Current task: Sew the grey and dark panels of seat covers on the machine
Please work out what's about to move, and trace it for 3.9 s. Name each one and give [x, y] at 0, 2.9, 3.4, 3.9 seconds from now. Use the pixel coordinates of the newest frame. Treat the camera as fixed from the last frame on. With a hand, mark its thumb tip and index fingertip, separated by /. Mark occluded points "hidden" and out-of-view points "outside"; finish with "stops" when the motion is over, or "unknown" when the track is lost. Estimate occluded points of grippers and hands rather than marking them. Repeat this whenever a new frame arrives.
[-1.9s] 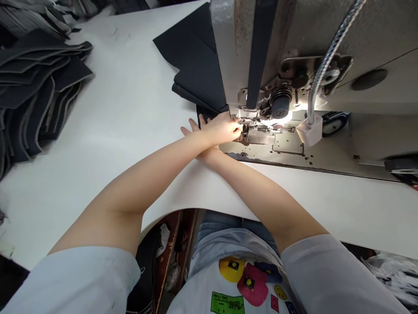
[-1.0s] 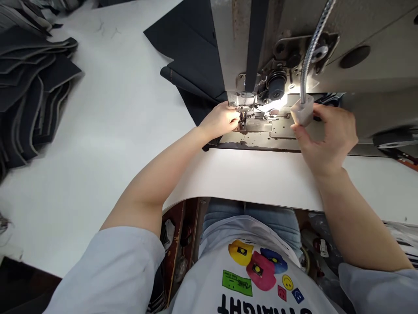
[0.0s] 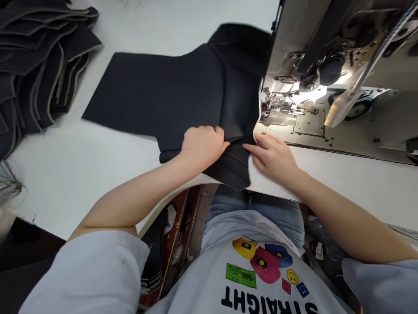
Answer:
large black seat cover panel with grey backing: [193, 100] hidden hidden [221, 89]

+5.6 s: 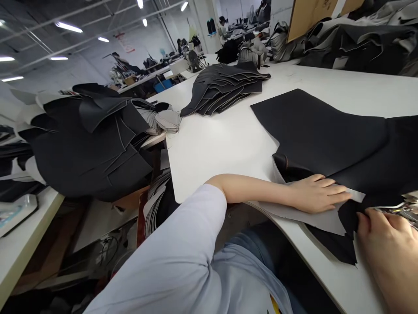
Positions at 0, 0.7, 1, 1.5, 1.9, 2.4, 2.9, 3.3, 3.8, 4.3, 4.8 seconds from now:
large black seat cover panel with grey backing: [336, 144] [339, 142] [355, 146] [353, 147] [354, 146] [365, 150] [356, 152] [354, 152] stops
small grey fabric panel: [320, 216] [307, 219] [304, 219] [311, 218] [314, 218] [311, 216] [320, 223] [322, 224] [325, 228] [326, 231] [324, 232]
left hand: [336, 204]/[348, 195] [342, 206]/[349, 204] [341, 209]/[353, 210] [349, 207]/[354, 211] [352, 206]/[361, 210] [354, 205]/[360, 208] [360, 211]/[366, 214] [364, 212]/[367, 213] [368, 212]/[365, 214] [363, 210]/[363, 214] [364, 211]/[361, 214]
right hand: [359, 215]/[358, 218] [363, 220]/[363, 217] [355, 261]/[342, 251] [361, 254]/[354, 241] [348, 248]/[355, 243] [334, 235]/[325, 236] [357, 250]/[348, 254] [368, 253]/[352, 255] [376, 255]/[359, 259] [378, 256]/[361, 260] [376, 258]/[360, 262]

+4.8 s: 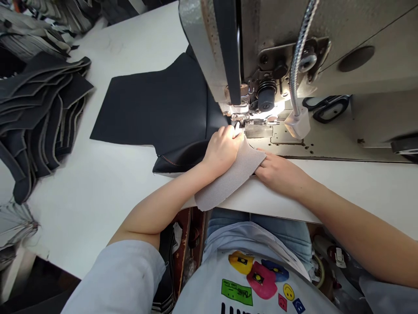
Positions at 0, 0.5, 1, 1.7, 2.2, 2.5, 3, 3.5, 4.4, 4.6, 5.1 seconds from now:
large black seat cover panel with grey backing: [173, 110] [172, 109] [175, 109] [176, 109] [174, 94] [175, 89] [175, 77] [174, 74] [176, 69] stops
small grey fabric panel: [232, 175] [230, 178] [231, 185] [216, 184] [206, 143] [208, 139] [198, 124] [200, 125] [198, 131] stops
left hand: [234, 139]/[239, 139] [242, 143]/[245, 139] [263, 164]/[248, 143] [242, 150]/[244, 152] [233, 150]/[237, 155] [234, 144]/[245, 143] [229, 137]/[236, 139] [235, 136]/[237, 138] [230, 129]/[230, 136] stops
right hand: [256, 166]/[255, 174] [245, 179]/[242, 182] [250, 183]/[249, 187] [239, 182]/[232, 182] [226, 182]/[227, 175] [216, 184]/[219, 169] [211, 178]/[208, 158] [202, 184]/[198, 159] [239, 146]/[244, 130] [243, 147]/[250, 129] [242, 147]/[244, 129]

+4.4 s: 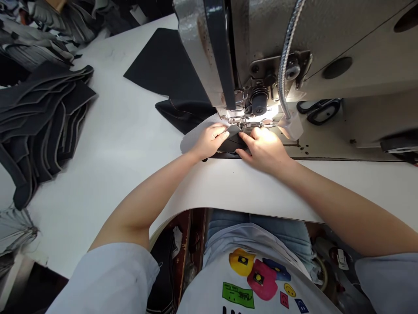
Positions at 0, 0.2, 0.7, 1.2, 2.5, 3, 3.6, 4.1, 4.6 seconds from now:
large black seat cover panel with grey backing: [175, 77] [174, 76] [173, 75] [174, 75] [180, 58] [180, 55] [184, 67] [165, 84] [131, 160]
small grey fabric panel: [197, 134] [198, 134] [198, 134] [203, 134] [199, 113] [199, 112] [199, 112] [211, 146] [206, 193]
left hand: [228, 132]/[227, 138] [227, 133]/[227, 140] [228, 133]/[229, 139] [235, 146]/[240, 141] [236, 127]/[229, 127] [238, 134]/[233, 133] [223, 120]/[223, 106] [201, 149]/[184, 144] [174, 176]/[172, 162]
right hand: [237, 148]/[242, 133] [241, 149]/[247, 132] [240, 150]/[241, 132] [252, 152]/[246, 150] [245, 152]/[239, 143] [245, 151]/[239, 142] [246, 153]/[238, 147] [241, 165]/[231, 159] [237, 184]/[223, 186]

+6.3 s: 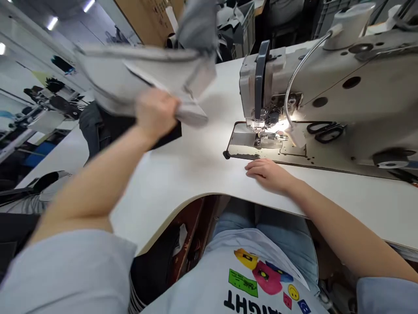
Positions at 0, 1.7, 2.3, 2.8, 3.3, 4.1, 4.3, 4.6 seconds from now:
large black seat cover panel with grey backing: [150, 80] hidden hidden [207, 120] [210, 116] [214, 115] stops
small dark fabric panel: hidden outside outside [266, 180] [254, 173] [246, 174] stops
right hand: [253, 173]/[246, 178] outside outside [286, 219]/[288, 220] [266, 217]/[258, 197] [255, 211]/[240, 195] [246, 188]/[236, 179] [254, 182]/[244, 179]

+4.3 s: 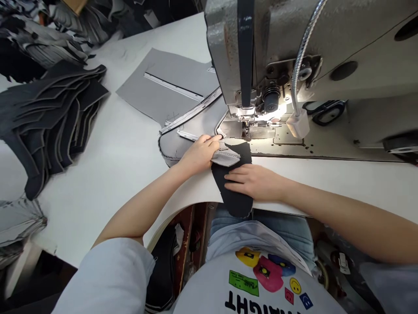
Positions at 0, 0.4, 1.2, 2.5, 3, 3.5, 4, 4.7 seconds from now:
large black seat cover panel with grey backing: [183, 102] [183, 103] [186, 104] [192, 104] stops
small dark fabric panel: [235, 181] [239, 181] [253, 181] [273, 180] [275, 179] [276, 179] [275, 181] [265, 177]
left hand: [207, 154]/[215, 153] [212, 155]/[223, 151] [220, 153]/[231, 149] [231, 151]/[244, 144] [234, 149]/[245, 142] [233, 148]/[244, 143] [231, 151]/[242, 147] [237, 149]/[242, 140]
right hand: [239, 191]/[226, 183] [247, 185]/[236, 181] [267, 172]/[248, 168] [278, 158]/[259, 158] [278, 157]/[258, 157] [282, 156]/[262, 156] [282, 158]/[263, 158] [270, 167]/[256, 164]

